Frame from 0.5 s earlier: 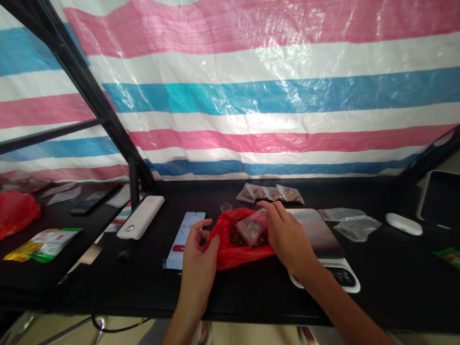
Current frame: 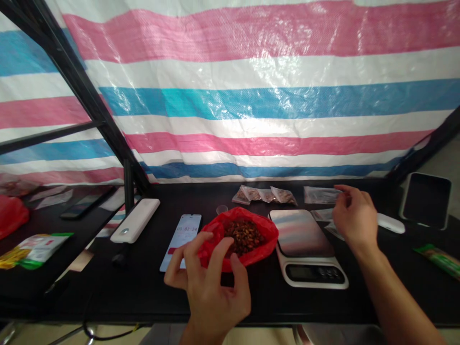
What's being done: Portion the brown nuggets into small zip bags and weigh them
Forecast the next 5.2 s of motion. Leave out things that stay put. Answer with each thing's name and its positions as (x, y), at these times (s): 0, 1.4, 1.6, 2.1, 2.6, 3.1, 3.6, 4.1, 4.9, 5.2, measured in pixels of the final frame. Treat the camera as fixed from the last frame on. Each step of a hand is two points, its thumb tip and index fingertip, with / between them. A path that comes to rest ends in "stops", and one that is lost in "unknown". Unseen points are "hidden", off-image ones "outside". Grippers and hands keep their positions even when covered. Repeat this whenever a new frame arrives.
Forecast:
small clear zip bag: (321, 196) hidden hidden hidden hidden (332, 207) stops
small clear zip bag: (283, 196) (283, 196) (283, 196) (279, 196) (277, 192) (235, 223) (240, 233) (254, 220) (250, 223) (250, 225)
left hand: (228, 252)/(232, 240) (225, 257)/(241, 260) (217, 252)/(231, 257) (220, 253)/(235, 258) (229, 248)/(241, 252) (236, 229)/(236, 235) (229, 231)/(233, 249) (239, 232)/(229, 216) (248, 234)/(240, 212) (255, 238)/(242, 211)
right hand: (342, 195)/(334, 187) (305, 202)/(302, 203) (297, 196)/(294, 197) (278, 193)/(278, 192) (278, 195)/(280, 200) (239, 237)/(244, 251) (255, 217)/(253, 217) (258, 215)/(260, 203) (259, 217)/(251, 207) (258, 218)/(251, 210)

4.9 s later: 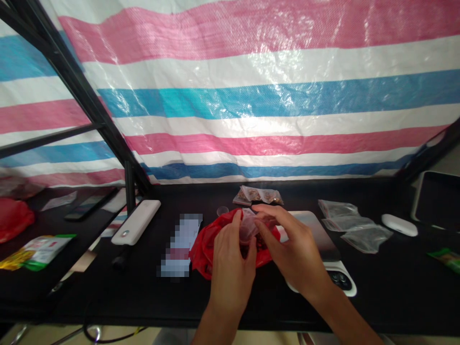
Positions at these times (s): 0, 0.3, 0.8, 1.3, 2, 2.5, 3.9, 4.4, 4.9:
small clear zip bag: (249, 227) (250, 229) (246, 235) (247, 238) (246, 235) (252, 226) hidden (315, 206) (315, 206)
small clear zip bag: (270, 197) (270, 197) (270, 197) (270, 197) (270, 197) (270, 197) (250, 215) (241, 225) (241, 224)
left hand: (249, 237)/(240, 214) (256, 242)/(242, 213) (246, 236)/(241, 215) (245, 237)/(246, 219) (252, 235)/(241, 214) (250, 237)/(241, 212) (247, 227)/(243, 226) (248, 229)/(248, 233) (249, 228)/(249, 228)
right hand: (259, 220)/(251, 210) (258, 222)/(251, 213) (253, 227)/(242, 215) (251, 230)/(240, 217) (252, 226)/(246, 213) (258, 224)/(253, 202) (266, 213)/(259, 209) (257, 225)/(250, 223) (253, 229)/(242, 229)

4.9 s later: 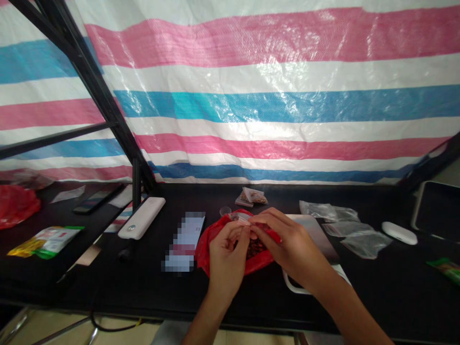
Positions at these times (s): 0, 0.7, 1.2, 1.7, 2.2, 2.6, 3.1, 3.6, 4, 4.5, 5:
small clear zip bag: (244, 222) (250, 222) (251, 218) (245, 222) (237, 221) (242, 219) (253, 216) (250, 219) (261, 217) (337, 211) (340, 209)
left hand: (252, 227)/(251, 227) (252, 227)/(254, 226) (251, 228)/(255, 230) (245, 230)/(250, 234) (242, 231)/(245, 242) (236, 221)/(244, 231) (248, 233)/(232, 209) (251, 232)/(241, 210) (253, 231)/(250, 215) (247, 232)/(244, 216) (255, 246)/(269, 248)
right hand: (256, 227)/(245, 227) (259, 228)/(247, 230) (258, 229)/(248, 232) (254, 226)/(246, 223) (251, 229)/(242, 220) (258, 216)/(256, 206) (257, 219)/(258, 201) (260, 217)/(255, 205) (275, 210)/(265, 210) (355, 210)/(347, 207) (271, 198)/(267, 198)

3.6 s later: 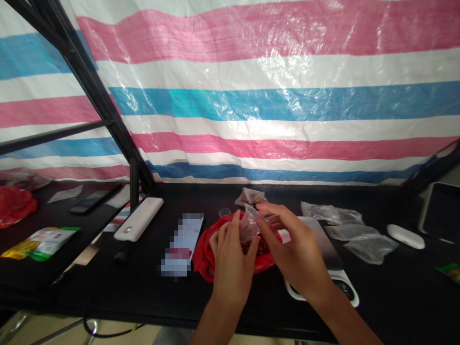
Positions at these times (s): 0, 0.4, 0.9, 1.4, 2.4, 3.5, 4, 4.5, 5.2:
small clear zip bag: (249, 224) (259, 222) (340, 214) stops
small clear zip bag: (255, 196) (255, 196) (255, 196) (257, 196) (271, 233) (253, 231) (252, 234) (251, 234) (248, 227)
left hand: (251, 235)/(240, 212) (253, 234)/(250, 217) (246, 236)/(243, 219) (255, 252)/(269, 254) (268, 232)/(264, 243) (256, 232)/(258, 238) (254, 237)/(254, 250) (238, 225)/(239, 240) (250, 237)/(239, 215)
right hand: (260, 221)/(255, 208) (276, 213)/(265, 214) (359, 213)/(350, 209) (271, 199)/(267, 199) (293, 250)/(274, 229) (260, 240)/(254, 241) (264, 237)/(261, 247) (264, 221)/(258, 213) (257, 227)/(254, 211)

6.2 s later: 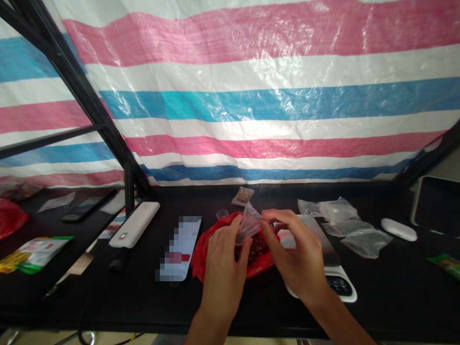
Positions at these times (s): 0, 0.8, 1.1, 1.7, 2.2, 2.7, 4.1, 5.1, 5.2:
small clear zip bag: (249, 223) (307, 195) (311, 201) stops
small clear zip bag: (243, 196) (243, 196) (243, 196) (241, 195) (246, 226) (251, 223) (248, 236) (249, 224) (249, 224)
left hand: (245, 239)/(240, 217) (228, 238)/(226, 221) (223, 240)/(228, 227) (230, 242)/(241, 236) (247, 235)/(246, 227) (246, 232)/(248, 235) (233, 233)/(240, 242) (249, 237)/(242, 214) (247, 238)/(242, 213)
right hand: (266, 224)/(262, 217) (322, 191)/(321, 192) (252, 196)/(251, 196) (248, 186)/(247, 194) (248, 234)/(240, 231) (248, 239)/(244, 239) (266, 223)/(260, 225) (263, 229)/(259, 228) (264, 229)/(259, 228)

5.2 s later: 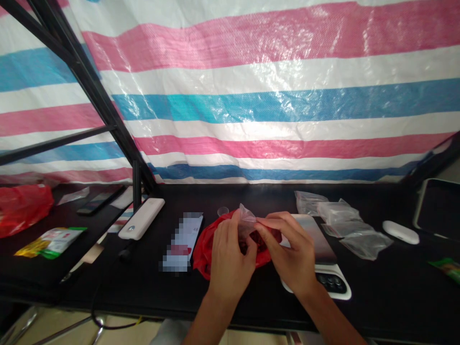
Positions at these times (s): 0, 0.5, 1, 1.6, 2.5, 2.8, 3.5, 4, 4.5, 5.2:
red plastic bag of brown nuggets: (236, 246) (236, 246) (236, 246) (238, 244) (238, 238) (240, 240) (239, 253) (235, 233) stops
small clear zip bag: (246, 220) (248, 220) (256, 223) (305, 197) (311, 203) (311, 203) (311, 203) (311, 203) (311, 203) (308, 197)
left hand: (245, 234)/(241, 210) (251, 233)/(239, 208) (244, 233)/(247, 219) (223, 232)/(223, 221) (210, 232)/(215, 224) (210, 238)/(220, 227) (243, 272)/(239, 232) (242, 248)/(232, 217) (271, 278)/(262, 233) (277, 267)/(276, 243)
right hand: (260, 226)/(255, 224) (264, 220)/(259, 220) (275, 223)/(267, 221) (324, 193)/(320, 188) (268, 217)/(256, 215) (265, 224)/(251, 220) (254, 239)/(245, 232) (251, 231)/(239, 220) (314, 225)/(319, 222) (312, 194)/(309, 189)

